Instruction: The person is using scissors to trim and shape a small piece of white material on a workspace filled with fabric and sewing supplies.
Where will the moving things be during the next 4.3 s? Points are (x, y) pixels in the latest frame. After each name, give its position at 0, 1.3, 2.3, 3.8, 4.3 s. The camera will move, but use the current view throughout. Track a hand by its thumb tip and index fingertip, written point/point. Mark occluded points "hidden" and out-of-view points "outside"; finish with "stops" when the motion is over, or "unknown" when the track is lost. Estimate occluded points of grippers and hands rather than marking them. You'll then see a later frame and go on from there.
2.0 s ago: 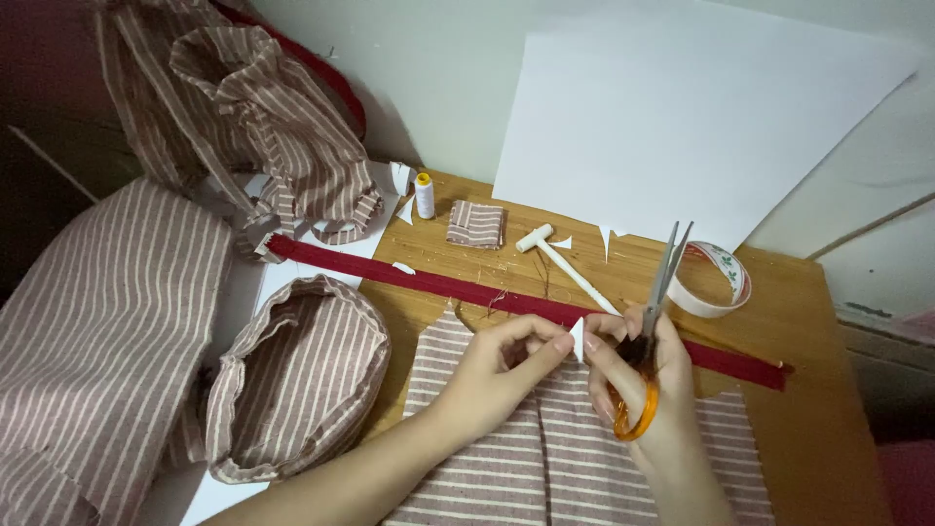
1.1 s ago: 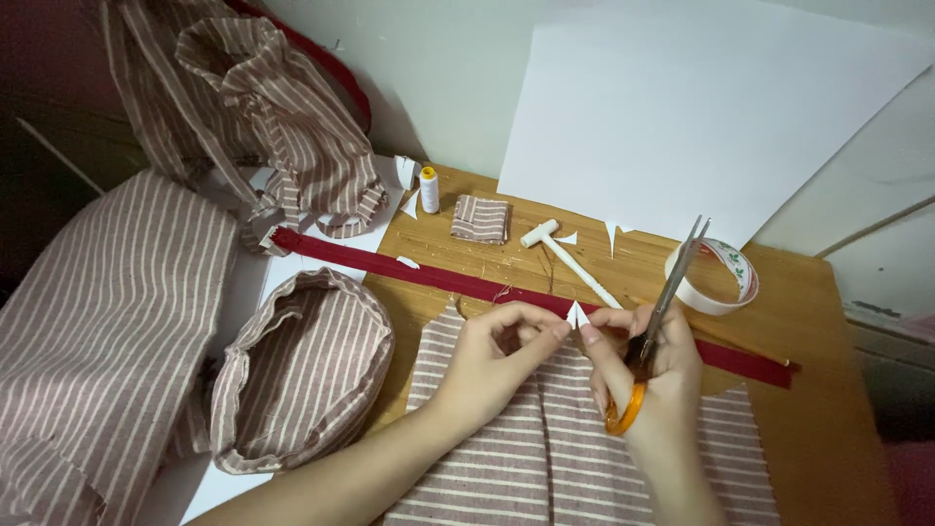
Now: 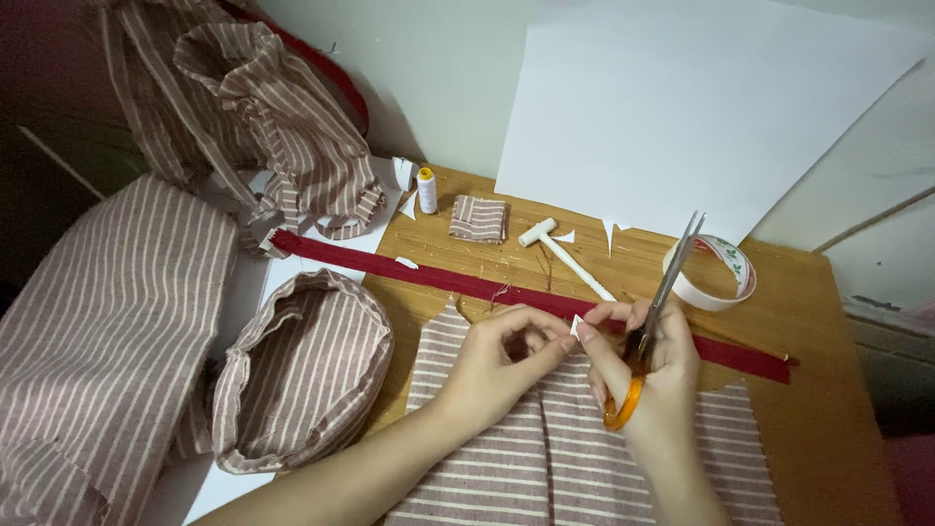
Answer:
left hand: (567, 344)/(573, 337) (564, 341)/(572, 339) (539, 309)/(548, 324) (561, 333)/(570, 319) (564, 334)/(571, 322)
right hand: (587, 329)/(629, 329) (577, 334)/(608, 335) (590, 331)/(623, 331) (584, 339)/(623, 334) (582, 336)/(611, 331)

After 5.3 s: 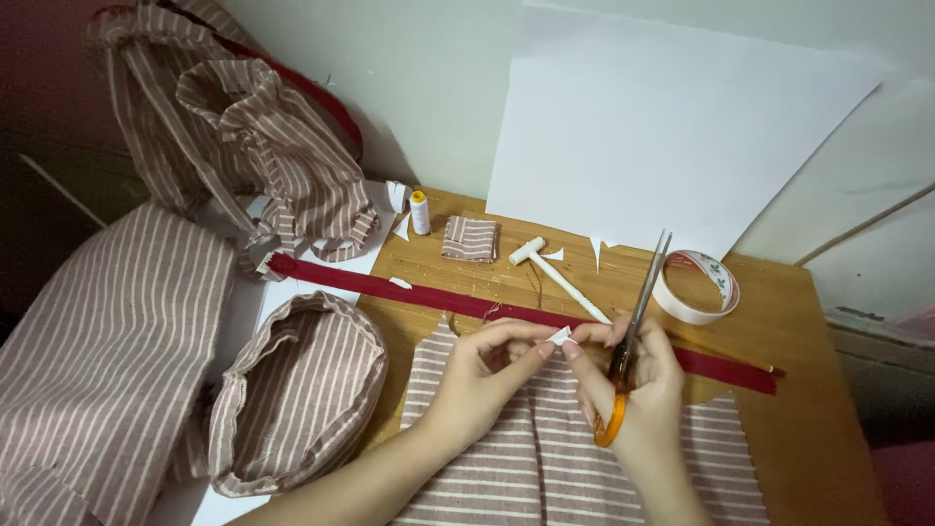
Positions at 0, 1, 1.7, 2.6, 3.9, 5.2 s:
orange-handled scissors: (628, 339) (574, 356) (571, 355) (595, 349) (553, 339) (553, 345)
small white paper piece: (561, 336) (528, 303) (529, 309) (516, 296) (515, 300) (510, 302)
left hand: (549, 352)/(557, 334) (519, 324)/(525, 306) (517, 325)/(519, 306) (504, 313)/(506, 294) (509, 314)/(510, 295) (518, 324)/(511, 288)
right hand: (573, 349)/(606, 347) (535, 375)/(534, 346) (520, 394)/(537, 352) (555, 390)/(543, 306) (539, 380)/(555, 305) (553, 377)/(544, 317)

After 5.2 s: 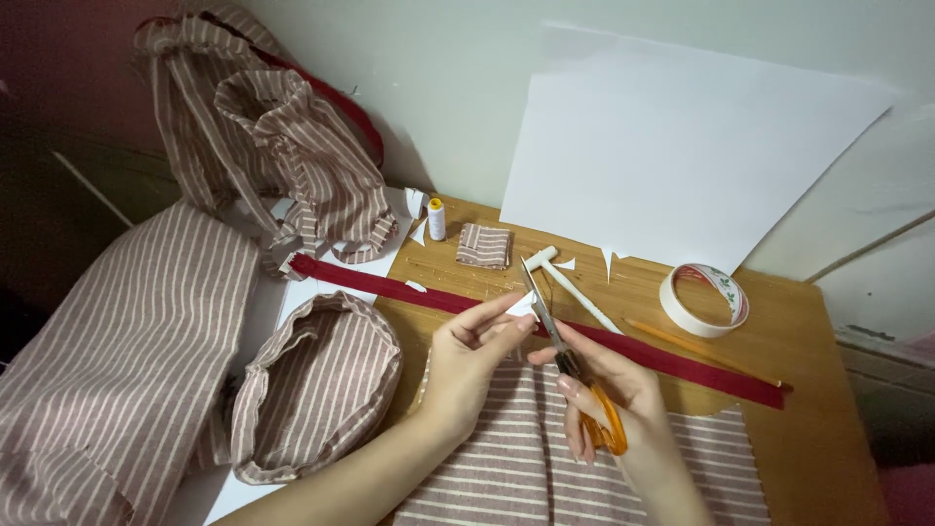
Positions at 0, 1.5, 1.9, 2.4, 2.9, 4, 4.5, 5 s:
left hand: (530, 329)/(523, 294) (517, 320)/(521, 303) (522, 321)/(519, 295) (529, 330)/(529, 308) (538, 337)/(537, 316) (534, 331)/(534, 313) (533, 330)/(534, 312) (526, 326)/(522, 296)

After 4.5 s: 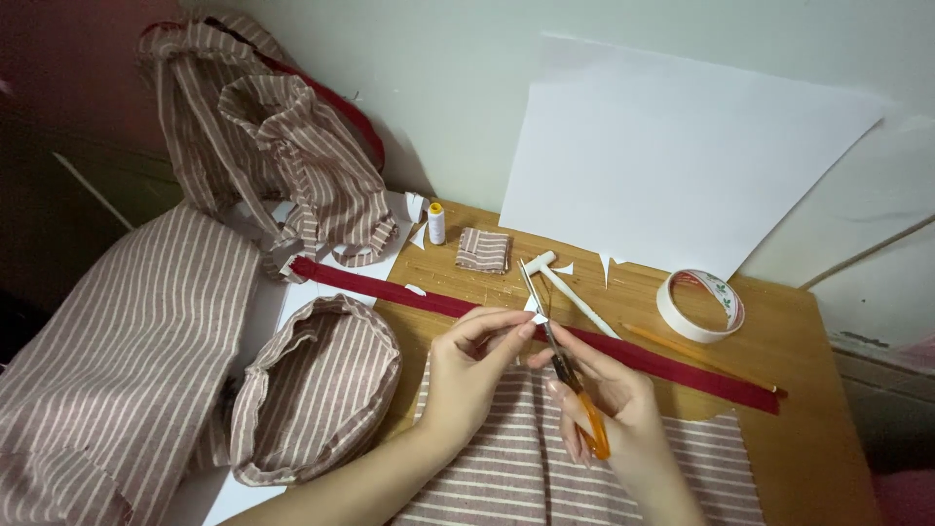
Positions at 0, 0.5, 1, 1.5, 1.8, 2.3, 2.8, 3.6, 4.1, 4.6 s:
orange-handled scissors: (558, 355) (559, 354) (556, 354) (555, 354) (560, 357) (573, 366) (573, 368) (570, 368) (634, 355) (630, 357)
small white paper piece: (535, 310) (526, 308) (528, 308) (527, 309) (527, 309) (536, 314) (545, 321) (544, 321) (552, 336) (563, 341)
left hand: (530, 334)/(531, 316) (524, 330)/(520, 300) (523, 329)/(521, 302) (523, 331)/(521, 307) (522, 331)/(517, 298) (529, 335)/(526, 312) (539, 343)/(538, 315) (538, 344)/(538, 316) (536, 341)/(544, 328) (547, 351)/(554, 335)
right hand: (548, 388)/(553, 324) (565, 385)/(555, 326) (555, 389)/(549, 327) (547, 391)/(551, 327) (545, 392)/(556, 319) (541, 397)/(542, 330) (545, 398)/(538, 387) (542, 392)/(532, 372) (578, 363)/(604, 356) (567, 368)/(607, 362)

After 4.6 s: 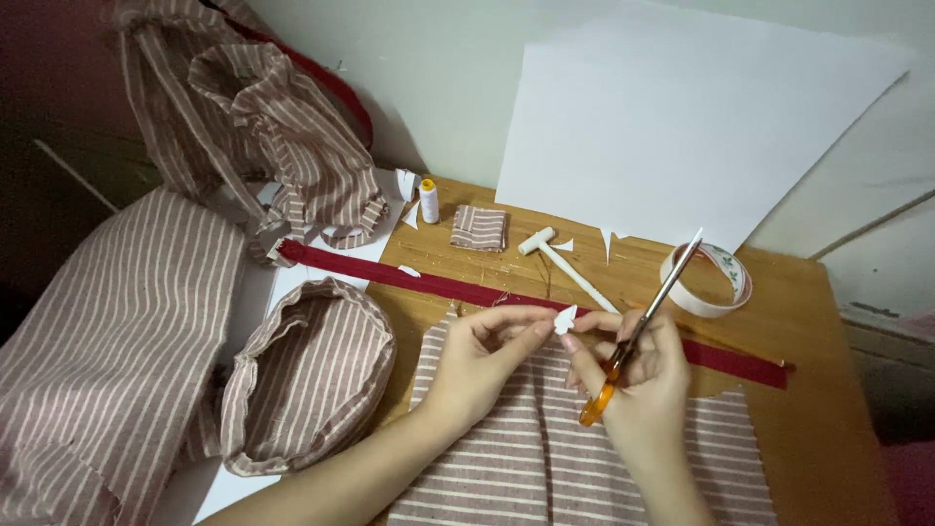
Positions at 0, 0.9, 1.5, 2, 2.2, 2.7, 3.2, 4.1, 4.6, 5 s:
orange-handled scissors: (634, 335) (631, 340) (620, 343) (621, 342) (614, 339) (626, 340) (620, 341) (619, 339) (623, 339) (628, 345)
small white paper piece: (564, 320) (579, 326) (571, 331) (580, 331) stops
left hand: (547, 330)/(555, 314) (560, 353)/(571, 333) (559, 348)/(567, 330) (566, 360)/(582, 329) (564, 354)/(582, 322) (572, 361)/(595, 337) (568, 355)/(596, 348) (565, 354)/(593, 346) (570, 357)/(590, 328) (561, 346)/(580, 328)

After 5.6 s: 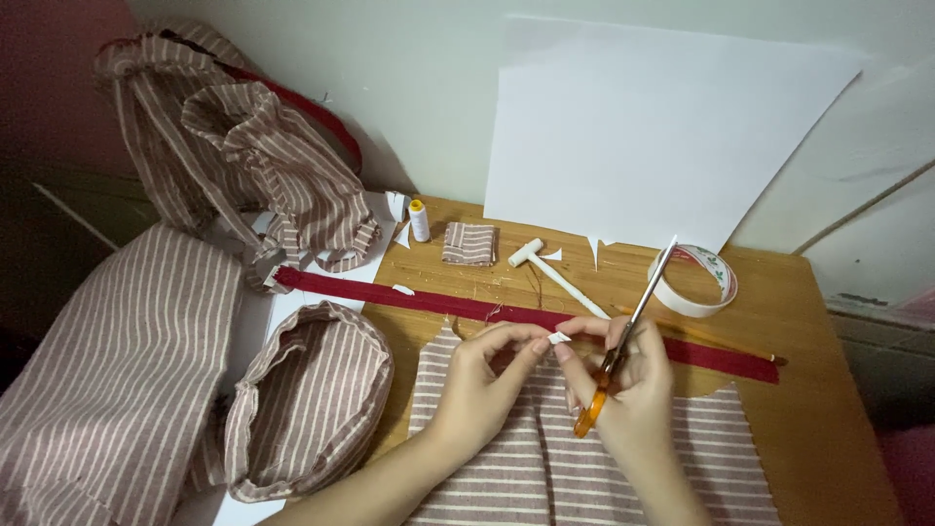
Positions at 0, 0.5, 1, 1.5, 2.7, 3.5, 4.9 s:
orange-handled scissors: (618, 345) (639, 337) (631, 340) (623, 342) (612, 345) (611, 348) (615, 341)
left hand: (544, 345)/(552, 335) (548, 350)/(554, 335) (548, 350)/(554, 336) (543, 344)/(551, 341) (542, 346)/(550, 337) (537, 339)/(547, 334) (531, 334)/(539, 317)
right hand: (562, 353)/(603, 354) (578, 340)/(615, 342) (568, 348)/(605, 337) (562, 349)/(598, 346) (556, 359)/(594, 350) (552, 360)/(596, 353) (561, 354)/(589, 344)

